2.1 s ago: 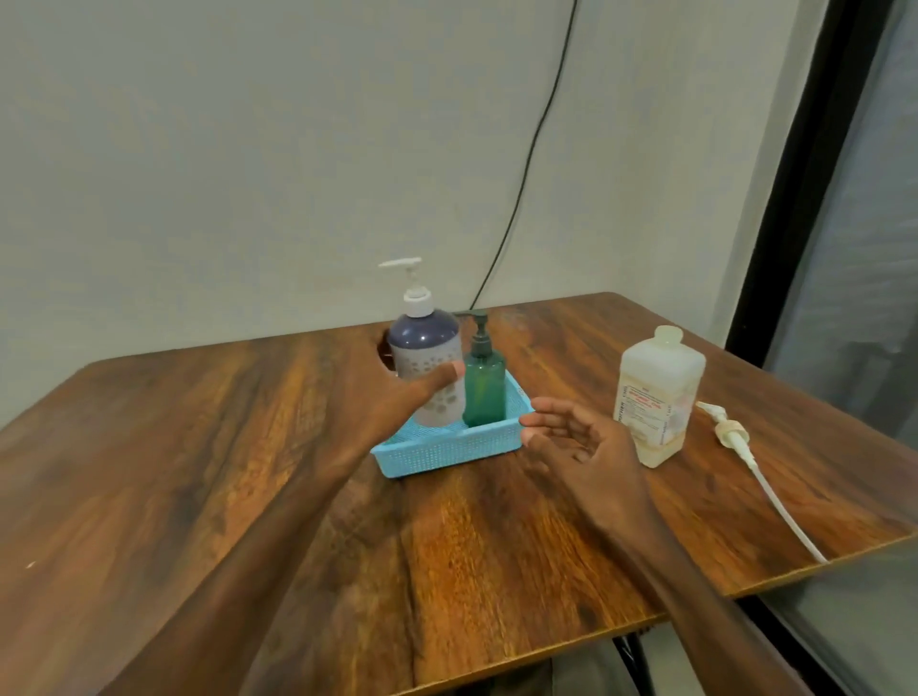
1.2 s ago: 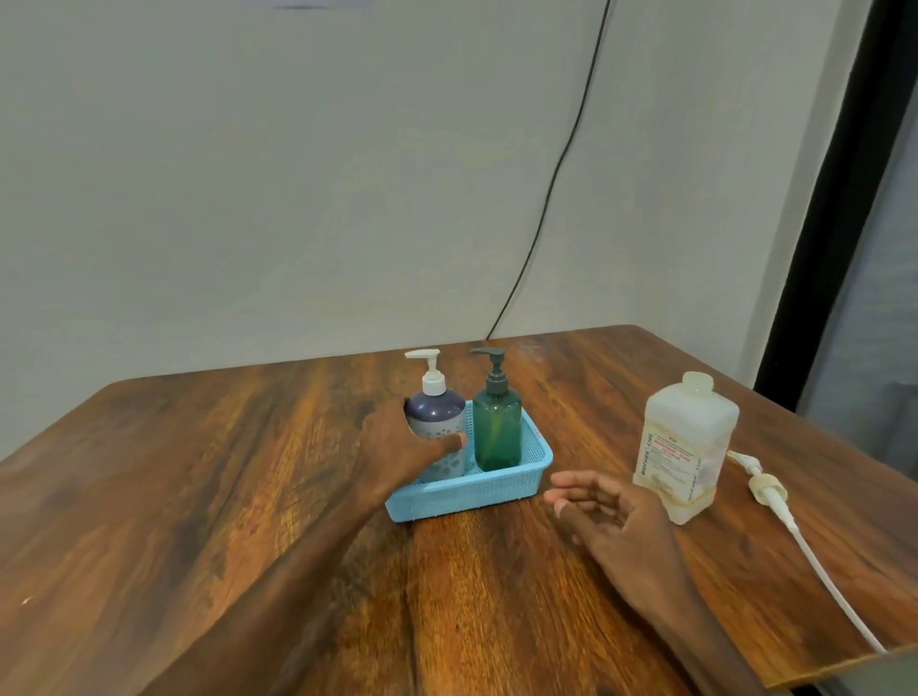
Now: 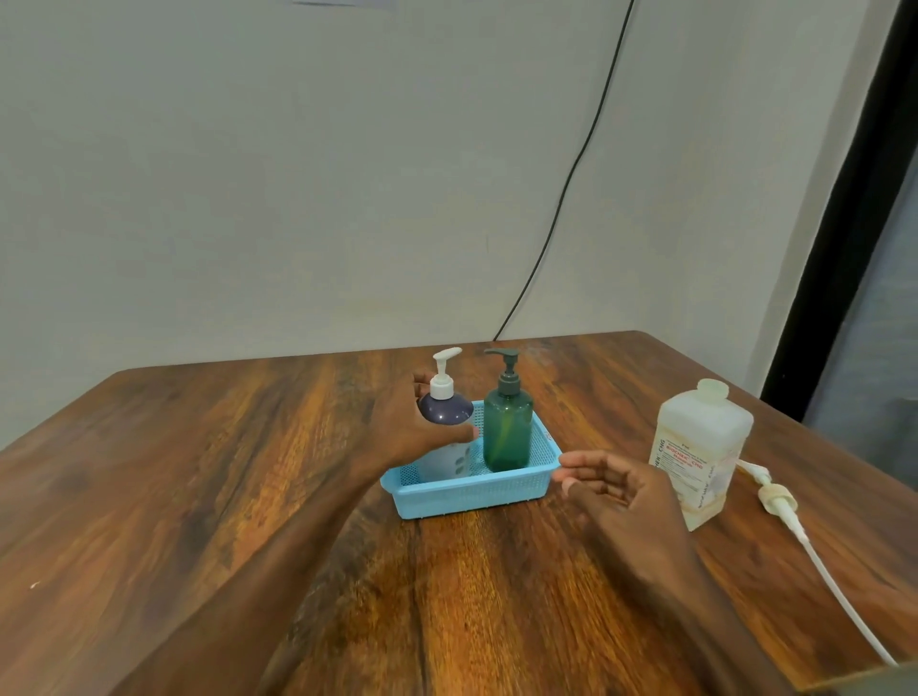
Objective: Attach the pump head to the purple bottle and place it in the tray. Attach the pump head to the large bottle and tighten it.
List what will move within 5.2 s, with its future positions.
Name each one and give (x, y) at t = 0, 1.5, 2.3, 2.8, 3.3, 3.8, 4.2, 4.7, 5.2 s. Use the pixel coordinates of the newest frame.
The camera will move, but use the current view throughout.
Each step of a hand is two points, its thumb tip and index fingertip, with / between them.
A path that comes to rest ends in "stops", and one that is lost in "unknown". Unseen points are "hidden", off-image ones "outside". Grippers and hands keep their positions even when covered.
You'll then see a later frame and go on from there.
large translucent white bottle: (699, 453) (699, 453) (681, 468) (669, 483) stops
white pump head with long tube: (779, 501) (791, 497) (762, 431) (792, 250) (744, 250) (750, 234) (684, 393) (685, 396) (682, 388)
left hand: (476, 433)/(440, 385) (692, 502)/(672, 440) (711, 465)/(659, 390) (704, 485)/(651, 409) (706, 488)/(654, 408) (708, 489)/(657, 405) (709, 484)/(658, 409) (689, 455)/(675, 390) (694, 396)/(692, 370)
right hand: (565, 483)/(565, 462) (772, 492)/(779, 473) (755, 426)/(768, 413) (796, 251)/(795, 210) (753, 248)/(753, 210) (754, 232)/(753, 198) (677, 400)/(680, 368) (677, 412)/(685, 382) (667, 432)/(680, 393)

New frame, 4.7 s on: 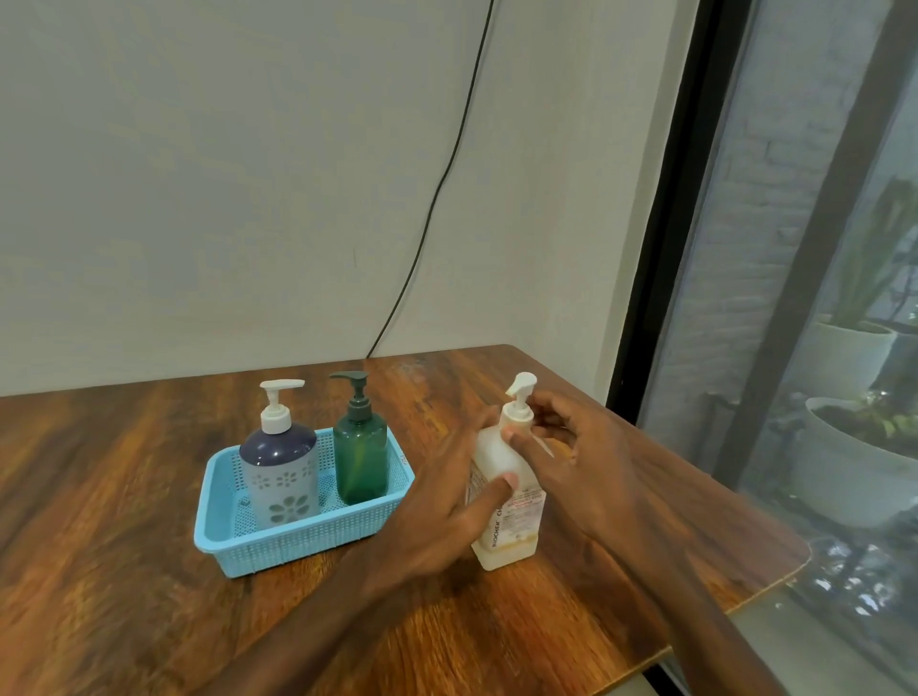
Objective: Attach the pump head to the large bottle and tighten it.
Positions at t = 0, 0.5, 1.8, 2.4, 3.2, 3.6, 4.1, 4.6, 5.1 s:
left hand: (519, 470)/(507, 408) (524, 412)/(523, 387) (549, 428)/(507, 394) (544, 425)/(507, 395) (530, 412)/(520, 374) (554, 429)/(511, 392) (535, 434)/(505, 402) (543, 472)/(528, 428) (533, 483)/(517, 418)
right hand: (510, 429)/(516, 400) (500, 450)/(515, 409) (494, 466)/(509, 423) (493, 463)/(508, 421) (490, 461)/(509, 413) (496, 466)/(509, 421) (492, 464)/(509, 417) (528, 457)/(540, 391) (504, 415)/(503, 397)

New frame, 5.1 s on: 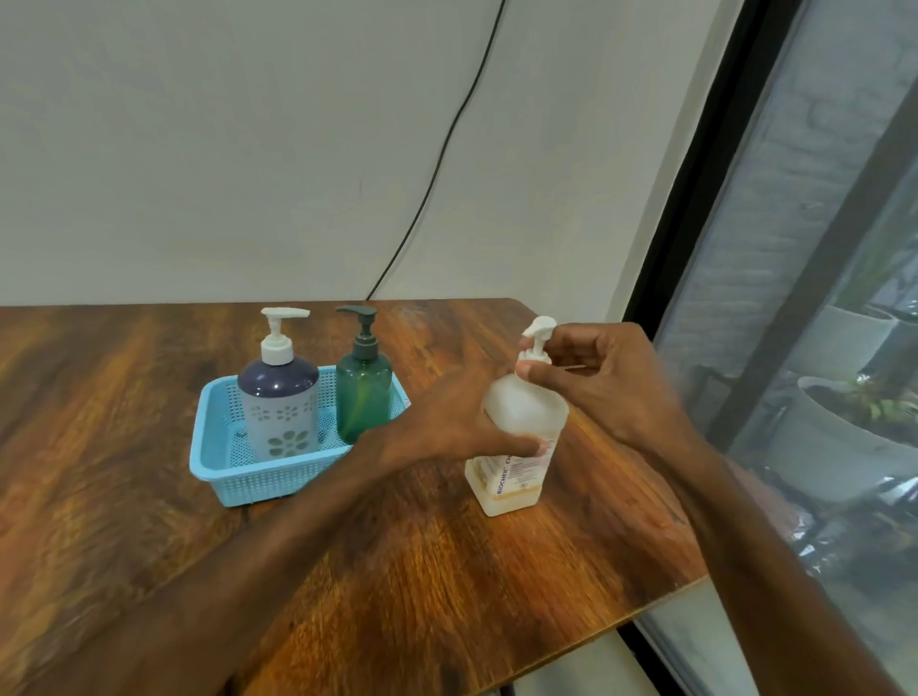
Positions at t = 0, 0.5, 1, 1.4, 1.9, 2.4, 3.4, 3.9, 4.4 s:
right hand: (525, 365)/(524, 347) (528, 375)/(522, 347) (531, 381)/(533, 347) (527, 374)/(525, 345) (533, 376)/(525, 341) (530, 387)/(524, 345) (521, 378)/(542, 325) (514, 378)/(533, 342) (513, 376)/(532, 343)

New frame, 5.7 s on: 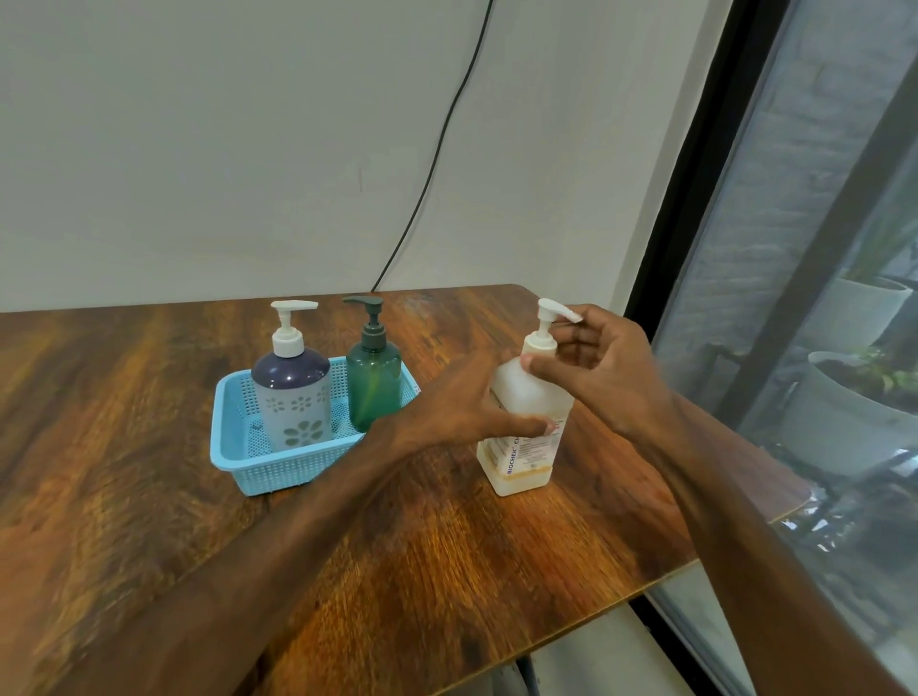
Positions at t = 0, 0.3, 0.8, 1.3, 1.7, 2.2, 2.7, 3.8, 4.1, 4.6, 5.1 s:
left hand: (552, 418)/(537, 367) (552, 417)/(539, 363) (549, 420)/(531, 366) (547, 420)/(533, 370) (550, 420)/(536, 374) (548, 421)/(532, 378) (553, 432)/(540, 379) (568, 348)/(531, 359) (570, 345)/(554, 321) (560, 343)/(523, 345) (553, 342)/(538, 336)
right hand: (530, 362)/(547, 317) (522, 356)/(547, 317) (533, 347)/(549, 307) (543, 370)/(537, 314) (539, 365)/(540, 317) (553, 366)/(537, 315) (531, 379)/(539, 321) (521, 411)/(529, 359) (513, 416)/(528, 353) stops

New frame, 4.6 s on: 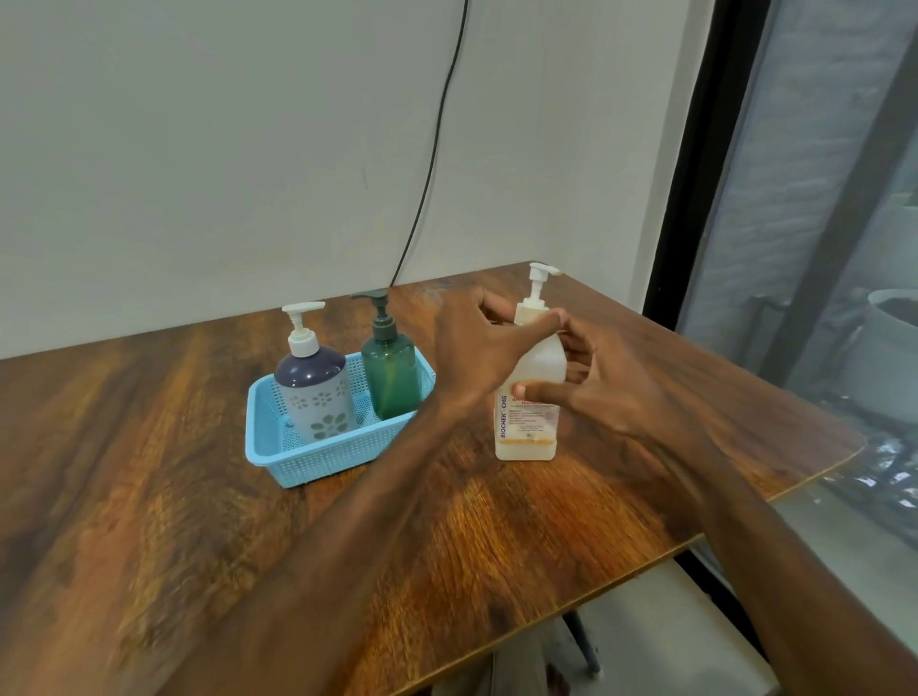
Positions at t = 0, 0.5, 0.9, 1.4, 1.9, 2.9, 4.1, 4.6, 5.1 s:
left hand: (561, 312)/(525, 319) (554, 312)/(539, 309) (555, 323)/(537, 318) (576, 316)/(526, 327) (555, 319)/(524, 316) (572, 320)/(526, 300) (559, 307)/(514, 319) (560, 343)/(508, 318) (560, 375)/(523, 319)
right hand: (517, 392)/(532, 321) (520, 391)/(533, 328) (520, 392)/(536, 329) (520, 394)/(539, 333) (517, 392)/(532, 328) (519, 388)/(533, 330) (546, 393)/(538, 325) (499, 323)/(528, 307) (520, 323)/(520, 306)

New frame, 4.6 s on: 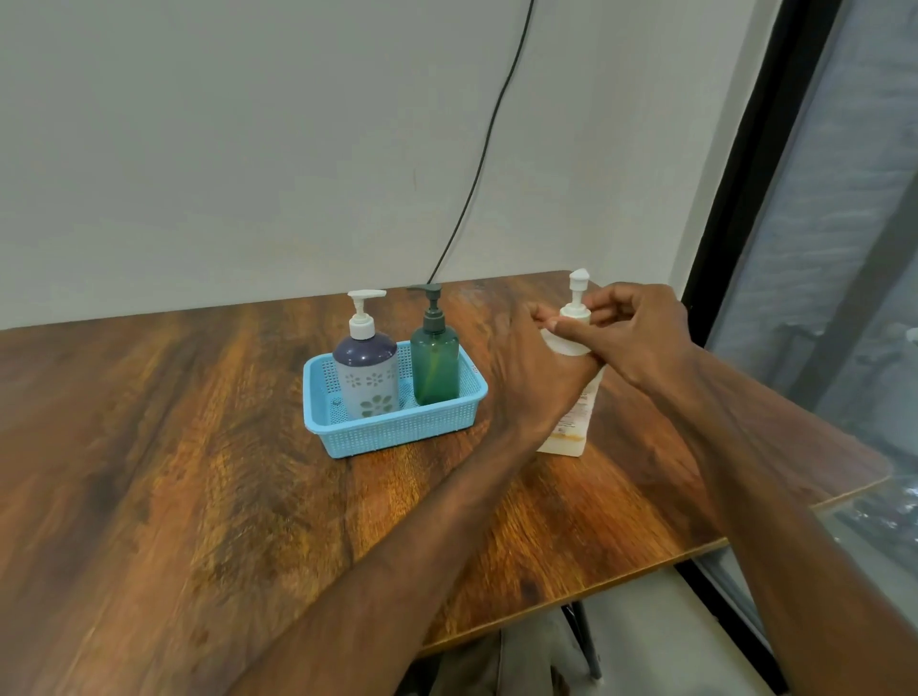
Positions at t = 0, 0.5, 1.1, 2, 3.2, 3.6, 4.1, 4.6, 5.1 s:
large translucent white bottle: (569, 387) (570, 387) (575, 386) (575, 385) (584, 391) (589, 369) (599, 316) (585, 330) (593, 316)
white pump head with long tube: (575, 310) (582, 309) (587, 310) (588, 309) (597, 314) (602, 294) (614, 250) (597, 271) (602, 258)
left hand: (604, 344)/(555, 317) (601, 374)/(568, 320) (591, 376)/(582, 321) (595, 373)/(578, 335) (603, 359)/(589, 332) (593, 337)/(580, 314) (551, 301)/(558, 304) (550, 337)/(550, 327) (444, 414)/(429, 369)
right hand: (550, 320)/(577, 307) (567, 323)/(567, 307) (577, 324)/(572, 306) (587, 322)/(570, 303) (576, 383)/(605, 305) (590, 358)/(607, 290) (592, 311)/(611, 263) (580, 330)/(601, 286) (548, 347)/(580, 295)

